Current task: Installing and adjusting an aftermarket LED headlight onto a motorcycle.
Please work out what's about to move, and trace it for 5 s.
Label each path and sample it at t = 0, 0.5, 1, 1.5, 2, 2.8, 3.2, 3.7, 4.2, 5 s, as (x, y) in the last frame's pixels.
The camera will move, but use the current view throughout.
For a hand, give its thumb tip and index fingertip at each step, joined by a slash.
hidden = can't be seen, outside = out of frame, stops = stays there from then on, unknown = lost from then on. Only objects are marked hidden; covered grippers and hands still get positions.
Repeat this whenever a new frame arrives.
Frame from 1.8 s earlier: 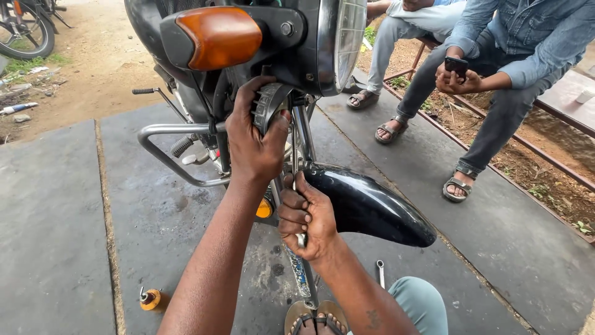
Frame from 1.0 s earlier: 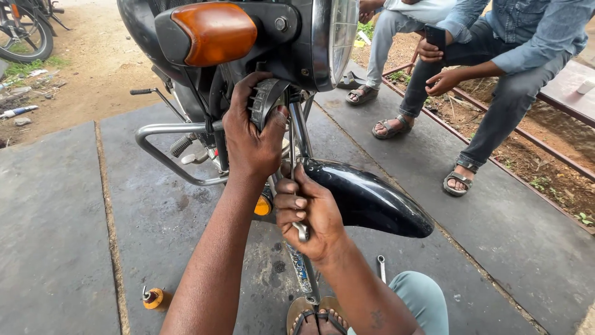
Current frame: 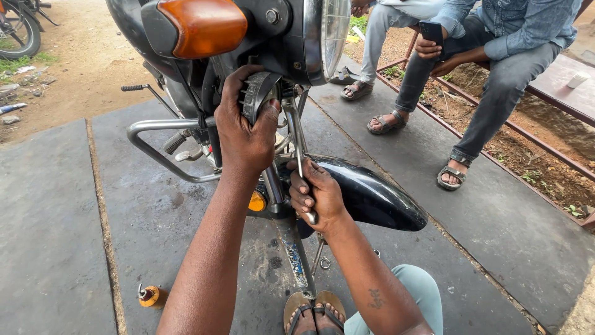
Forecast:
round black LED light: (260, 94) (260, 94) (257, 93) (260, 90) (264, 98) (255, 103) (279, 85) (256, 105) (252, 106) (264, 99)
silver open-end wrench: (300, 167) (296, 167) (295, 166) (292, 169) (287, 169) (283, 168) (307, 168) (293, 171) stops
left hand: (272, 104)/(259, 69) (272, 104)/(260, 70) (269, 103)/(255, 69) (269, 102)/(250, 66) (275, 104)/(264, 72) (264, 113)/(255, 81) (290, 101)/(276, 66) (263, 114)/(255, 84) (259, 114)/(251, 84) (274, 104)/(263, 78)
right hand: (310, 159)/(293, 164) (304, 158)/(287, 165) (301, 161)/(291, 167) (296, 166)/(279, 173) (302, 154)/(299, 178) (290, 161)/(280, 168) (314, 158)/(310, 168) (298, 166)/(281, 170) (293, 165)/(281, 170) (302, 167)/(284, 172)

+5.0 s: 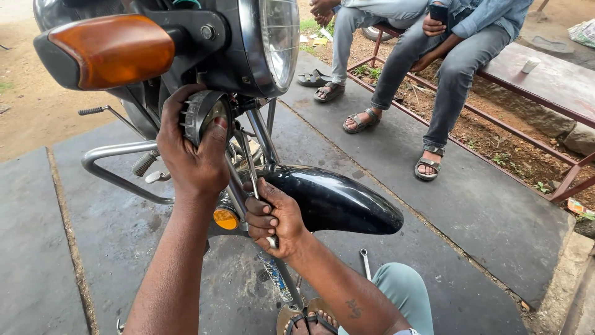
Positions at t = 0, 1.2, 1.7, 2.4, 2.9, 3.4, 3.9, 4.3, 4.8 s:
round black LED light: (205, 117) (213, 114) (207, 113) (201, 113) (194, 106) (204, 100) (217, 98) (211, 120) hidden
silver open-end wrench: (255, 186) (253, 190) (259, 187) (256, 183) (250, 188) (251, 189) (262, 201) (309, 241) (295, 269)
left hand: (216, 122)/(201, 95) (222, 120)/(209, 89) (215, 121)/(203, 92) (211, 122)/(195, 87) (213, 115)/(180, 85) (218, 111)/(185, 79) (244, 109)/(217, 79) (221, 126)/(206, 92) unknown
right hand: (265, 180)/(246, 187) (258, 175)/(240, 184) (261, 177)/(247, 169) (257, 172)/(250, 179) (260, 182)/(238, 187) (283, 168)/(240, 186) (262, 183)/(261, 194) (321, 256)/(303, 267) (312, 288)/(301, 295)

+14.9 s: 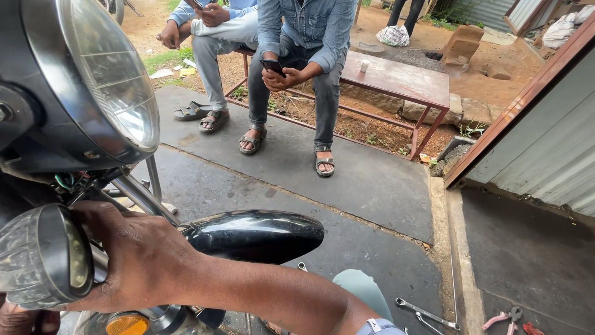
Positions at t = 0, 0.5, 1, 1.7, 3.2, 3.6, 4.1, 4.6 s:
round black LED light: (46, 258) (44, 278) (57, 237) (68, 236) (55, 217) (56, 218) (66, 205) (54, 210)
silver open-end wrench: hidden hidden hidden (5, 292) outside (79, 299) (16, 328) hidden
right hand: (56, 315)/(90, 220) outside/(50, 224) (80, 313)/(46, 194) (86, 301)/(38, 194) (64, 280)/(43, 172) (67, 285)/(51, 172) (64, 269)/(66, 163) (54, 278)/(55, 160)

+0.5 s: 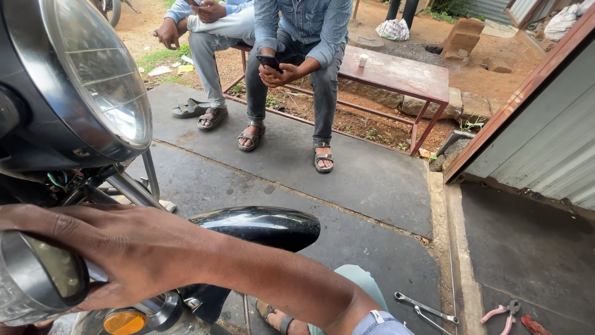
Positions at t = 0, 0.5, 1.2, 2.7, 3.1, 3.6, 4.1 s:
round black LED light: (39, 274) (52, 233) (62, 233) (49, 213) (50, 214) (60, 202) (48, 206)
silver open-end wrench: hidden hidden (1, 289) outside (75, 296) (11, 324) hidden
right hand: (66, 332)/(45, 221) (76, 309)/(40, 190) (81, 297)/(31, 190) (59, 277)/(37, 169) (62, 282)/(45, 168) (59, 266)/(60, 159) (49, 274)/(49, 157)

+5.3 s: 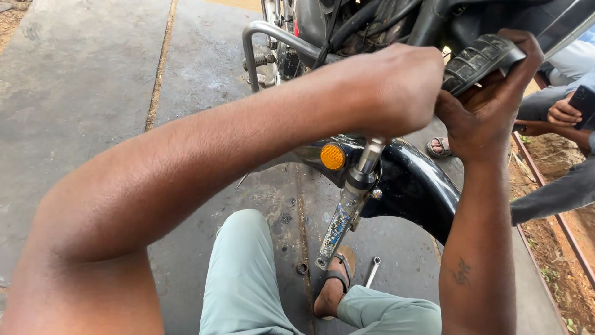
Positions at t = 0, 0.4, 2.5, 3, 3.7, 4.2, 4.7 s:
round black LED light: (480, 63) (474, 68) hidden hidden hidden outside outside
silver open-end wrench: hidden (383, 208) hidden hidden outside (481, 248) (402, 269)
left hand: (407, 99)/(407, 99) (395, 146)/(408, 125) unknown
right hand: (431, 106)/(508, 47) (425, 106)/(501, 47) outside outside outside (493, 254)/(469, 245) (410, 271)/(397, 277)

